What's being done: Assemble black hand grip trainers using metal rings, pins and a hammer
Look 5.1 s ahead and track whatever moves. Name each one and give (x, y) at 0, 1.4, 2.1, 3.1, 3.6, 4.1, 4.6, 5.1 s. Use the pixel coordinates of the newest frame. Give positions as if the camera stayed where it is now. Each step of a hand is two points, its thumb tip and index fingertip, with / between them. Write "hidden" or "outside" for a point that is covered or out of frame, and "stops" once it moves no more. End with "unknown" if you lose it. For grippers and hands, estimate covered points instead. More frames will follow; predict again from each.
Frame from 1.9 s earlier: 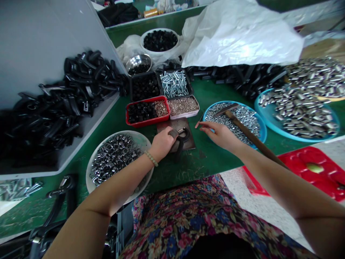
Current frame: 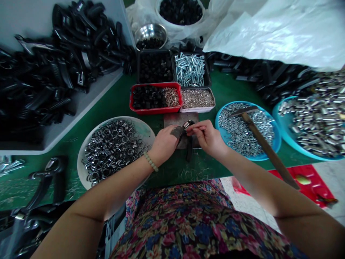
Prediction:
wooden-handled hammer: (263, 144) (263, 144) (255, 124) (214, 125) (226, 129) (229, 135) (212, 127) (230, 130)
small pink-handled awl: (195, 128) (212, 125) (210, 127) stops
left hand: (180, 135)/(181, 131) (183, 131)/(181, 128) (184, 139)/(184, 134) (182, 142)/(183, 134) (195, 93)/(193, 94) (198, 94)/(196, 98) (182, 131)/(181, 132) (190, 134)/(187, 135)
right hand: (193, 129)/(193, 128) (210, 127)/(207, 124) (237, 132)/(243, 119) (215, 135)/(210, 121) (227, 140)/(224, 123) (227, 142)/(222, 131) (213, 132)/(208, 123) (229, 137)/(224, 125)

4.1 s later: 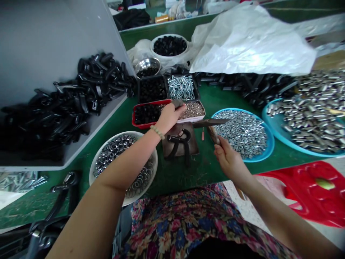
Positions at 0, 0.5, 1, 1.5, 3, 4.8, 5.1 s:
wooden-handled hammer: (217, 140) (200, 134) (215, 135) (211, 143) (253, 147) stops
black hand grip trainer: (181, 142) (183, 143) (185, 143) (181, 144) (192, 144) (69, 187) (69, 177)
left hand: (185, 108)/(185, 111) (177, 140)/(177, 140) (184, 141)/(183, 143) (177, 154)/(177, 140) (173, 137)/(172, 135) (62, 193)/(60, 196) (61, 185)/(57, 188)
right hand: (214, 145)/(211, 136) (201, 138)/(197, 130) (214, 140)/(210, 131) (210, 151)/(206, 135) (203, 140)/(203, 149) (186, 97)/(191, 95) (186, 93)/(191, 97)

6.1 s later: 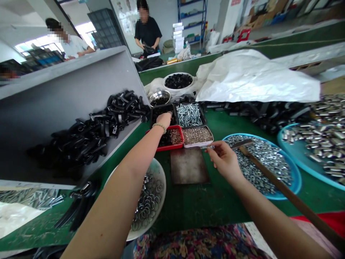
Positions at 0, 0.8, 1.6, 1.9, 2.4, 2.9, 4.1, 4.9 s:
silver bolt: (206, 147) (198, 162) (184, 183) (181, 188) (210, 184) (240, 181) (200, 177) (193, 170)
small black knob: hidden (205, 167) (191, 186) (216, 186) (273, 186) (248, 195) (211, 186) (200, 176)
left hand: (174, 122)/(173, 120) (194, 164)/(193, 154) (151, 173)/(150, 173) (166, 174)/(165, 174) (242, 177)/(242, 175) (234, 170)/(232, 168) (195, 182)/(208, 173) (113, 139)/(109, 131)
right hand: (207, 148)/(209, 147) (196, 164)/(194, 161) (191, 185)/(189, 181) (192, 203)/(183, 199) (272, 190)/(269, 181) (252, 197)/(246, 189) (211, 186)/(207, 181) (202, 178)/(200, 174)

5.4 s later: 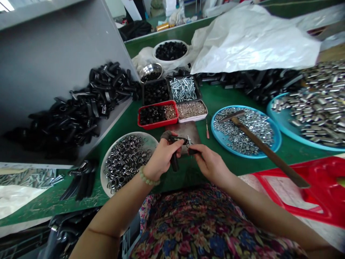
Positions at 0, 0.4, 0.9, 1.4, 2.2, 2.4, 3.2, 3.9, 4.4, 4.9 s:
wooden-handled hammer: (261, 146) (261, 146) (261, 146) (261, 146) (261, 146) (261, 146) (261, 146) (190, 128) (263, 127) (287, 144)
silver bolt: (188, 143) (191, 153) hidden hidden hidden hidden hidden hidden hidden hidden
small black knob: (192, 150) (195, 155) (201, 162) (194, 161) hidden hidden hidden hidden hidden hidden
short black grip handle: (174, 150) (179, 151) (186, 154) (181, 154) (181, 139) (181, 139) (181, 138) (181, 137) (185, 131) (187, 135)
left hand: (185, 140)/(176, 135) (193, 153)/(186, 146) (198, 161)/(191, 151) (192, 158)/(188, 147) (182, 145)/(186, 135) (180, 146)/(183, 134) (182, 145)/(180, 132) (182, 145)/(180, 134) (180, 126)/(190, 127) (195, 134)/(186, 126)
right hand: (195, 155)/(188, 149) (199, 166)/(192, 162) (203, 162)/(198, 152) (194, 161)/(191, 150) (168, 110)/(168, 110) (177, 117)/(174, 117) (192, 131)/(192, 129) (194, 134)/(190, 128) (256, 127)/(256, 121) (292, 117)/(291, 116)

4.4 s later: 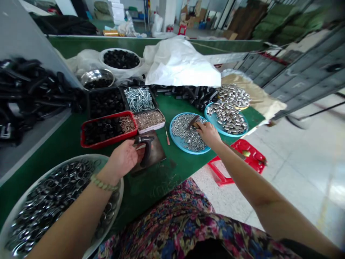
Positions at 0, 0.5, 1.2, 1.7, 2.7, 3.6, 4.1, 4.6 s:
wooden-handled hammer: (204, 129) (217, 141) stops
short black grip handle: (144, 144) (147, 148) (147, 156) (145, 152) (145, 154) (142, 181) (133, 169) (137, 163)
long curved black grip handle: hidden hidden hidden hidden (189, 105) (178, 176) (148, 158) (138, 150)
silver metal spring: hidden hidden (166, 140) (151, 146) (133, 139) (134, 149) (135, 154) (150, 152)
left hand: (139, 140)/(149, 139) (155, 146)/(146, 138) (139, 140)/(144, 142) (154, 153)/(142, 136) (138, 143)/(140, 143) (151, 165)/(146, 165) (138, 159)/(137, 151) (123, 136)/(125, 137)
right hand: (201, 129)/(200, 124) (218, 119)/(218, 119) (165, 146)/(165, 138) (150, 143)/(155, 144) (179, 103)/(182, 103) (150, 150)/(159, 162) (142, 127)/(138, 136) (126, 124)/(126, 123)

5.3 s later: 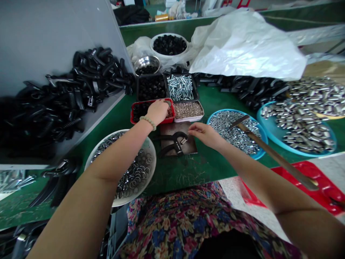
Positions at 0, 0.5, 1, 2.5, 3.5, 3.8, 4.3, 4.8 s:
wooden-handled hammer: (270, 151) (270, 151) (250, 134) (186, 138) (238, 121) stops
short black grip handle: (170, 148) (170, 148) (173, 145) (172, 143) (173, 144) (173, 144) (174, 145) (178, 140)
long curved black grip handle: (172, 137) (172, 137) (179, 135) (179, 143) (185, 149) stops
silver metal spring: (183, 141) (183, 141) (183, 141) hidden (183, 135) stops
left hand: (167, 110)/(167, 110) (170, 108)/(169, 102) (175, 138)/(176, 134) (172, 149)/(172, 134) (187, 108)/(184, 110) (187, 104)/(186, 105) (180, 133)/(179, 133) (180, 141)/(178, 142)
right hand: (189, 132)/(189, 132) (188, 139)/(186, 140) (242, 129)/(248, 127) (189, 142)/(186, 139) (190, 109)/(191, 109) (192, 109)/(190, 110) (187, 130)/(186, 132) (186, 134)/(184, 135)

